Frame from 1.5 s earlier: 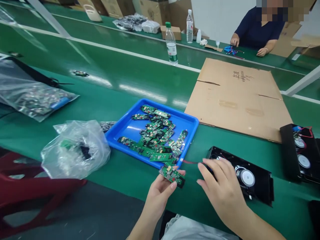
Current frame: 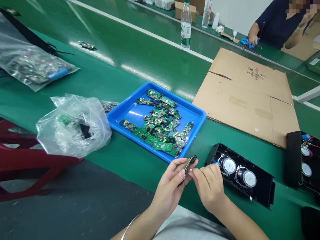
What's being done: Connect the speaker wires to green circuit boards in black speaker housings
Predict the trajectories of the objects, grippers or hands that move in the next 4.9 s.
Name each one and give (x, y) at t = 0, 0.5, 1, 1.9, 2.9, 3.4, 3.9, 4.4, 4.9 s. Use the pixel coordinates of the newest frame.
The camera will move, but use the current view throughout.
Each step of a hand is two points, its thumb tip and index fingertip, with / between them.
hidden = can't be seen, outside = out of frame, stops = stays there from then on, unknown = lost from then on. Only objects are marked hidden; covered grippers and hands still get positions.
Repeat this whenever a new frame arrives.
green circuit board: (187, 170) (196, 173) (206, 191) (235, 179) (236, 182) (238, 185) (237, 181) (235, 173) (235, 171)
left hand: (186, 169)/(186, 162) (192, 183)/(193, 169) (209, 200)/(208, 175) (239, 186)/(239, 173) (241, 187)/(245, 181) (245, 189)/(246, 187) (243, 189)/(238, 177) (239, 178)/(237, 167) (239, 178)/(236, 164)
right hand: (193, 173)/(192, 174) (200, 182)/(196, 179) (230, 189)/(221, 179) (248, 178)/(239, 178) (247, 183)/(238, 185) (242, 180)/(238, 183) (239, 173)/(234, 166) (250, 184)/(244, 184) (247, 178)/(238, 185)

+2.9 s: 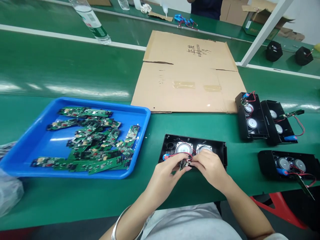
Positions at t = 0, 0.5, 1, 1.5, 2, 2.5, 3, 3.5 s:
green circuit board: (182, 165) (184, 167) (182, 164) (183, 156) (183, 154) (184, 154) (185, 153) (184, 156)
left hand: (190, 167)/(191, 160) (191, 168)/(191, 165) (188, 168)/(185, 158) (187, 159)/(184, 149) (187, 159)/(185, 147) (187, 157)/(188, 147) (187, 157)/(188, 147) (187, 158)/(190, 150)
right hand: (191, 161)/(190, 165) (188, 160)/(189, 164) (199, 152)/(194, 147) (197, 160)/(192, 162) (194, 156)/(193, 164) (193, 155)/(193, 166) (193, 157)/(191, 166) (190, 157)/(189, 163)

